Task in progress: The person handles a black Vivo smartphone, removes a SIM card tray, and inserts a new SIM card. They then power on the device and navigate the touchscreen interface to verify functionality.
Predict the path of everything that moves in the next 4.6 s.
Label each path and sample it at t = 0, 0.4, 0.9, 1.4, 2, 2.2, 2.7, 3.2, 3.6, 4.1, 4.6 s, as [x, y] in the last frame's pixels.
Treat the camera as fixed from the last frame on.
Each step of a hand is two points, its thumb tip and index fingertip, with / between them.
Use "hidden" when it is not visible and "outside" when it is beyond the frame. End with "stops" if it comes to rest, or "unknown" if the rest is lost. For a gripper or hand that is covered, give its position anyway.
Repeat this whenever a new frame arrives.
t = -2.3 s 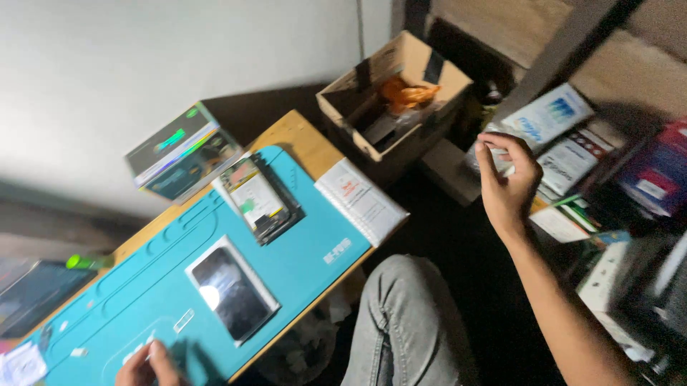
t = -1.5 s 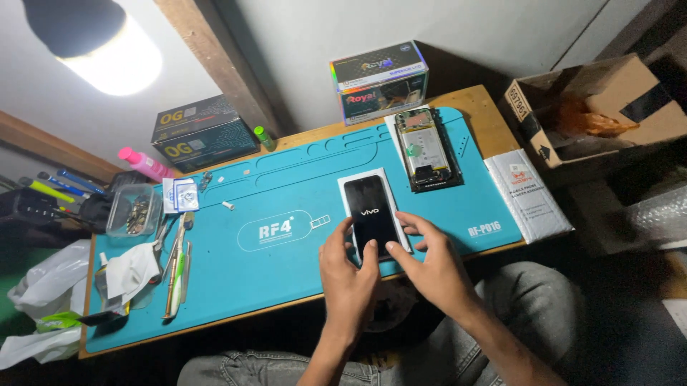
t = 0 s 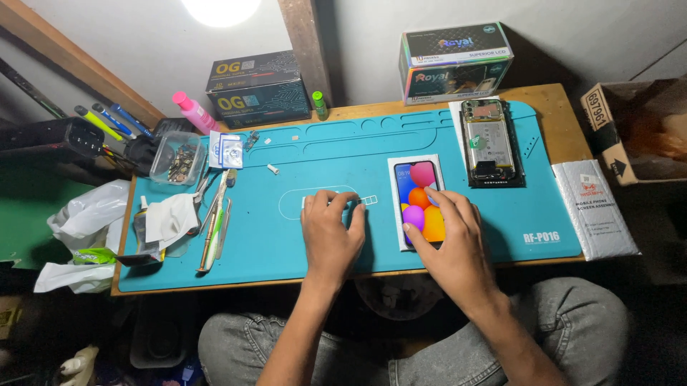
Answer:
SIM card tray: [368, 200] [365, 196] [331, 193] [326, 194] [329, 194] [327, 196] [323, 199] [317, 203] [320, 202] [326, 199] [325, 198]
small SIM card: [295, 137] [295, 137] [295, 137] [283, 133] [304, 179] [312, 198] [307, 198] [312, 201] [317, 202] stops
left hand: [359, 206]/[356, 198] [359, 206]/[357, 203] [287, 172]/[292, 166] [288, 138]/[290, 135] [295, 174]/[302, 168] [311, 197]/[308, 187] [305, 200]/[303, 190] [309, 198]/[308, 192] [312, 206]/[306, 191] [310, 199]/[313, 196] [312, 202]/[314, 198]
right hand: [409, 226]/[426, 190] [364, 209]/[375, 180] [327, 196]/[337, 183] [328, 197]/[324, 184] [328, 197]/[327, 181] [326, 199]/[324, 183] [323, 201]/[321, 185] [317, 204]/[311, 194] [322, 195]/[321, 192] [327, 194]/[329, 195] [372, 196]/[382, 177]

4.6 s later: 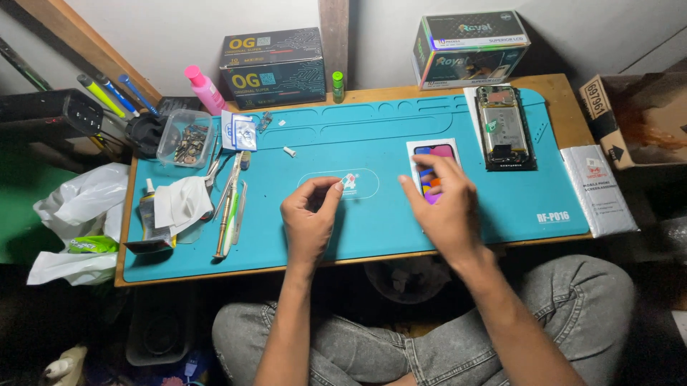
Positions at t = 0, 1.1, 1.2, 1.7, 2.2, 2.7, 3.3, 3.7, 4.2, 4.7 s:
black Vivo smartphone: [435, 174] [445, 188] [444, 188] [443, 184] [439, 181] [432, 192] [452, 173] [411, 167] [397, 174] [396, 176]
SIM card tray: [349, 182] [407, 166] [407, 166] [406, 169] hidden hidden hidden hidden hidden hidden
left hand: [339, 185]/[342, 181] [396, 170]/[401, 168] [395, 169]/[401, 167] [395, 172]/[401, 170] [406, 162]/[409, 156] [414, 166]/[409, 160] [420, 198]/[407, 186] [353, 171]/[361, 170] [377, 181]/[369, 170] [399, 202]/[344, 140]
right hand: [404, 178]/[414, 159] [428, 204]/[451, 160] [427, 206]/[449, 159] [424, 209]/[454, 150] [426, 207]/[445, 142] [419, 216]/[430, 147] [454, 173]/[440, 156] [436, 150]/[397, 154] [419, 161]/[390, 161] [417, 162]/[381, 163]

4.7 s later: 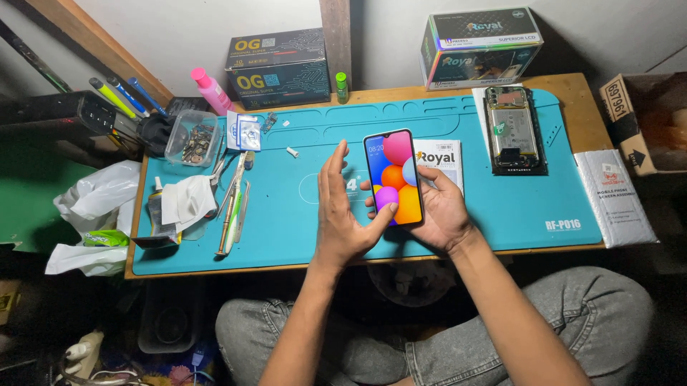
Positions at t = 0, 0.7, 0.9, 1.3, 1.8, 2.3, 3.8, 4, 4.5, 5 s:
left hand: [396, 205]/[342, 142] [360, 183]/[322, 149] [375, 190]/[336, 150] [381, 196]/[348, 152] [378, 197]/[349, 151] [390, 211]/[361, 150] [368, 193]/[345, 148] [367, 193]/[346, 148] [374, 194]/[346, 149] [422, 228]/[416, 176]
right hand: [417, 164]/[380, 164] [418, 176]/[387, 177] [417, 168]/[384, 167] [418, 166]/[384, 165] [421, 166]/[381, 163] [422, 166]/[381, 162] [424, 166]/[389, 163] [425, 166]/[388, 163] [420, 167]/[383, 161] [419, 162]/[390, 162]

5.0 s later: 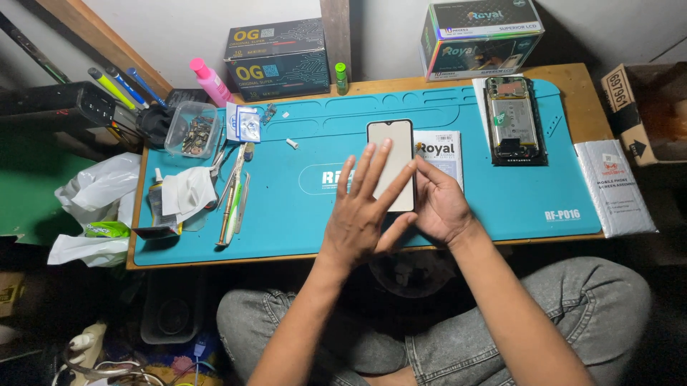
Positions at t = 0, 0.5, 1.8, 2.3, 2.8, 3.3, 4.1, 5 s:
left hand: [420, 216]/[415, 164] [423, 210]/[391, 145] [328, 168]/[329, 149] [330, 196]/[343, 208] [329, 194]/[343, 201] [368, 173]/[342, 148] [364, 182]/[346, 146] [384, 189]/[358, 148]
right hand: [418, 150]/[389, 150] [412, 146]/[375, 152] [418, 156]/[381, 152] [419, 154]/[381, 151] [418, 156]/[379, 152] [419, 158]/[385, 156] [417, 156]/[382, 153] [414, 151]/[379, 146]

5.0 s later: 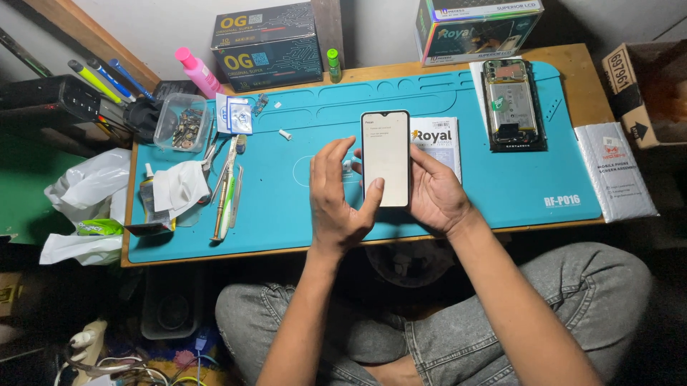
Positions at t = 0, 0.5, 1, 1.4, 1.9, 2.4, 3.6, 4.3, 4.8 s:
black Vivo smartphone: [385, 160] [389, 159] [389, 154] [387, 156] [386, 155] [386, 143] [392, 142] stops
left hand: [379, 180]/[351, 138] [405, 199]/[371, 141] [390, 184]/[357, 134] [391, 188]/[356, 130] [389, 188]/[358, 130] [390, 187]/[356, 126] [405, 188]/[364, 120] [396, 180]/[365, 122] [335, 159]/[350, 167]
right hand: [409, 140]/[373, 136] [413, 140]/[383, 137] [413, 135]/[380, 131] [415, 140]/[384, 134] [414, 138]/[383, 134] [407, 124]/[378, 121] [419, 127]/[396, 125] [418, 128]/[394, 123] [414, 125]/[386, 118]

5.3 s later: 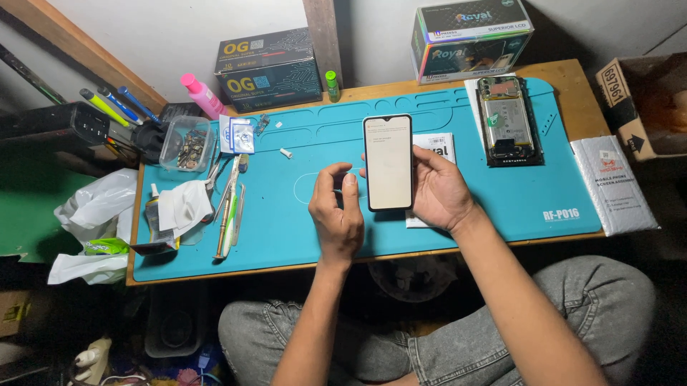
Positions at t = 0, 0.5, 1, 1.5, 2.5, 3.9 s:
left hand: [343, 174]/[349, 167] [348, 173]/[353, 168] [392, 185]/[355, 147] [366, 185]/[349, 148] [389, 186]/[354, 147] [386, 185]/[354, 147]

